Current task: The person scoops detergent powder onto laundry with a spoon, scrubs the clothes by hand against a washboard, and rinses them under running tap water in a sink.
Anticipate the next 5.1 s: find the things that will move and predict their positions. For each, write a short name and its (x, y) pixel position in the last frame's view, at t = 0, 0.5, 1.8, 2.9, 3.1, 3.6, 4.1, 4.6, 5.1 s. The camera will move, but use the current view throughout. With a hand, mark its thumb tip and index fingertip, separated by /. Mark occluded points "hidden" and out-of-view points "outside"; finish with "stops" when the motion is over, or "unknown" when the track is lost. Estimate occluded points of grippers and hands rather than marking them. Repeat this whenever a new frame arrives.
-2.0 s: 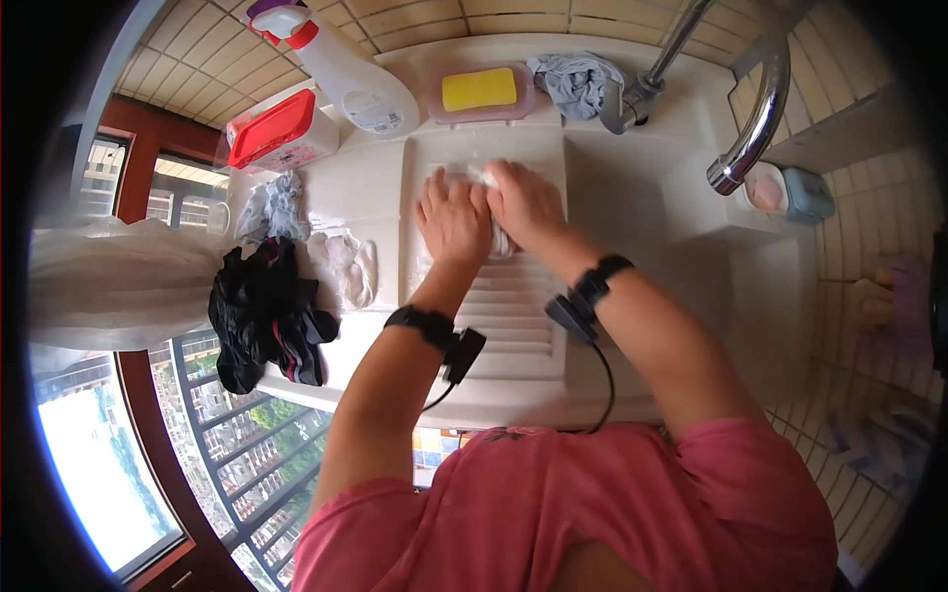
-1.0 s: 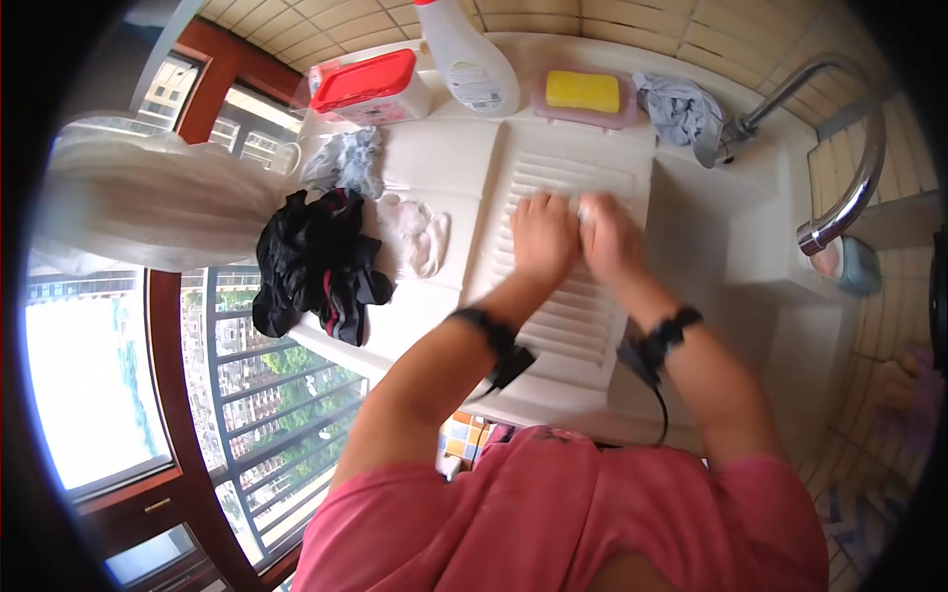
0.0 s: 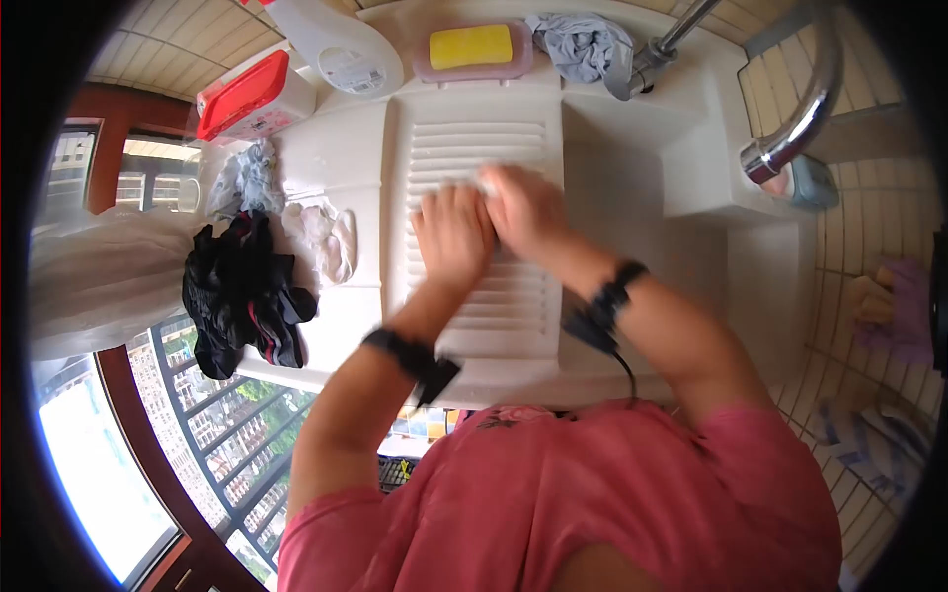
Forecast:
bundle of white, lilac and black laundry: (490, 210) (493, 216) (488, 184) (449, 225) (448, 223) (448, 225) stops
left hand: (481, 205)/(473, 197) (489, 222)/(479, 198) (467, 139)/(456, 119) (481, 231)/(464, 221) (476, 233)/(460, 224) (477, 228)/(468, 229) stops
right hand: (490, 193)/(486, 178) (503, 218)/(497, 204) (489, 154)/(488, 136) (588, 220)/(580, 212) (562, 122)/(543, 133) (571, 315)/(556, 292) (572, 171)/(573, 168) (627, 210)/(629, 193) (671, 242)/(662, 218)

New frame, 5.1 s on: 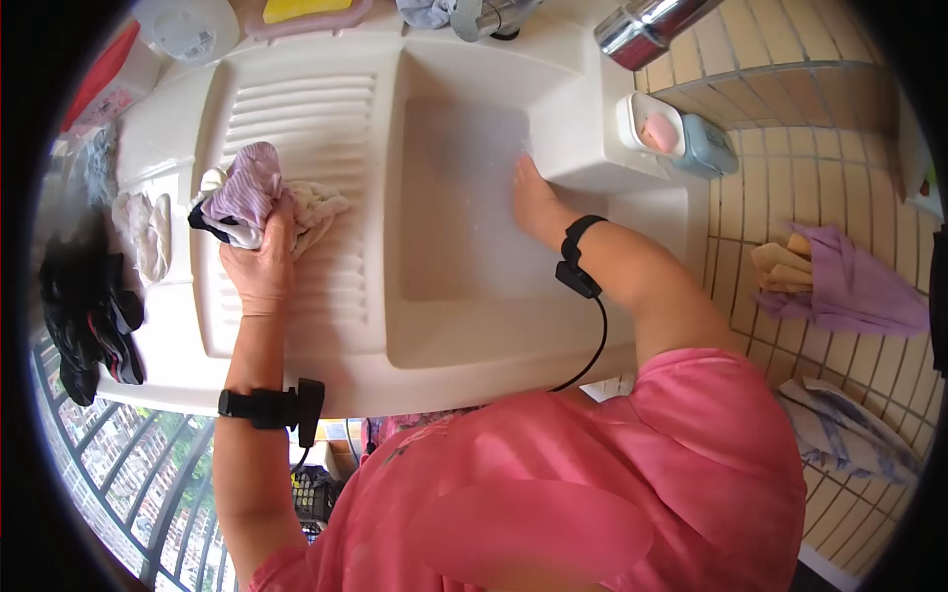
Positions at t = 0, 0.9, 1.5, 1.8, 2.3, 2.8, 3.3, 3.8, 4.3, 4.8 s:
bundle of white, lilac and black laundry: (255, 200) (254, 198) (257, 193) (257, 192) (256, 194) (253, 195) (253, 197) (259, 192) (431, 156) (490, 151)
round metal drain stopper: hidden hidden hidden hidden hidden hidden hidden (484, 142) (560, 44) (562, 44)
left hand: (281, 196)/(276, 195) (277, 198)/(270, 183) (289, 199)/(268, 191) (292, 207)/(260, 188) (288, 207)/(267, 188) (288, 201)/(267, 188) (283, 200)/(272, 195) (287, 194)/(264, 181) (427, 135)/(443, 130) (480, 97)/(512, 112)
right hand: (531, 210)/(521, 184) (579, 298)/(583, 283) (417, 344)/(419, 327) (439, 223)/(438, 218) (471, 182)/(465, 175) (462, 166)/(459, 161) (461, 159)/(460, 152) (486, 138)/(495, 140) (576, 34)/(582, 40) outside

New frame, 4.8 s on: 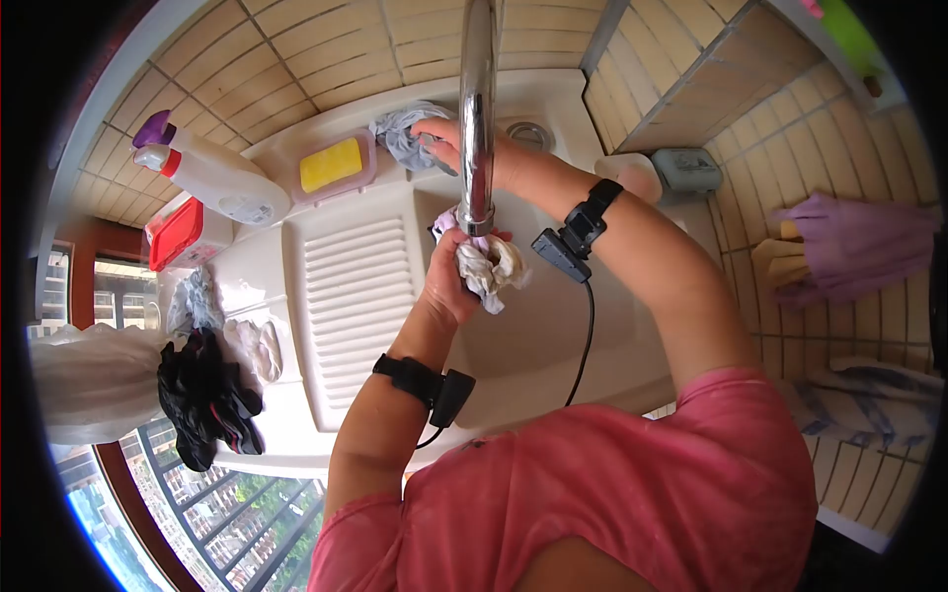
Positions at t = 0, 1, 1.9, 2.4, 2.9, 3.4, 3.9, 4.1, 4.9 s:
bundle of white, lilac and black laundry: (484, 262) (492, 307) (479, 292) (478, 276) (398, 366) (388, 338) (382, 306) (367, 264) (414, 343)
left hand: (463, 228)/(493, 226) (516, 300)/(515, 291) (461, 270)/(481, 271) (451, 242)/(467, 245) (384, 342)/(378, 331) (382, 325)/(375, 303) (374, 287)/(367, 268) (357, 256)/(351, 244) (377, 314)/(418, 299)
right hand: (431, 149)/(417, 132) (489, 259)/(492, 252) (473, 275)/(483, 268) (471, 247)/(469, 244) (387, 342)/(392, 337) (384, 329)/(385, 322) (372, 288)/(374, 284) (367, 244)/(373, 244) (406, 362)/(412, 310)

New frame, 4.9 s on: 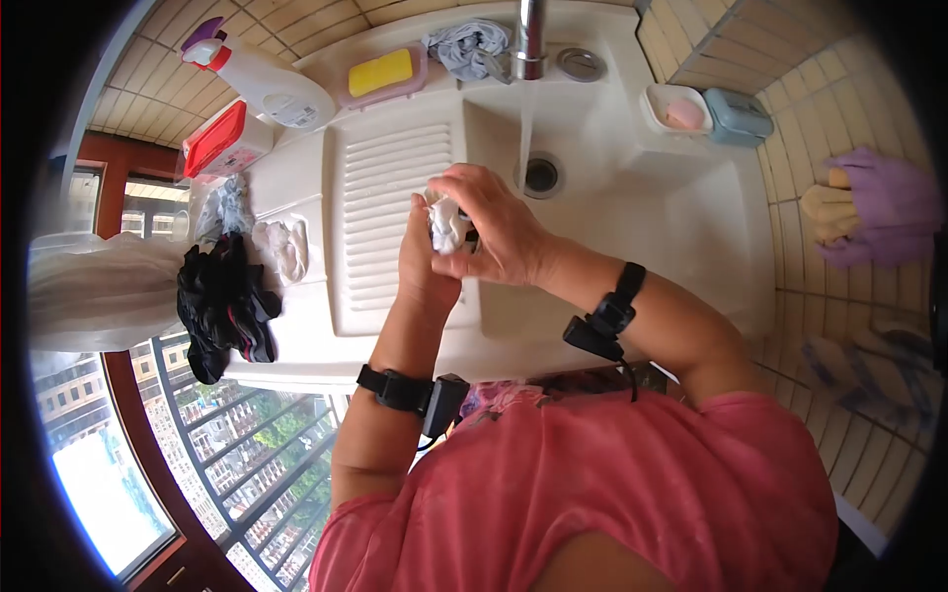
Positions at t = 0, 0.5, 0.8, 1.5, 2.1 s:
bundle of white, lilac and black laundry: (449, 223) (523, 205) (510, 193) (533, 185) (531, 185)
left hand: (414, 195)/(458, 188) (498, 179)/(517, 191) (481, 162)/(483, 173) (518, 158)/(535, 164) (525, 172)/(521, 164)
right hand: (438, 234)/(451, 181) (506, 195)/(521, 180) (506, 148)/(499, 164) (531, 139)/(539, 143) (530, 145)/(509, 165)

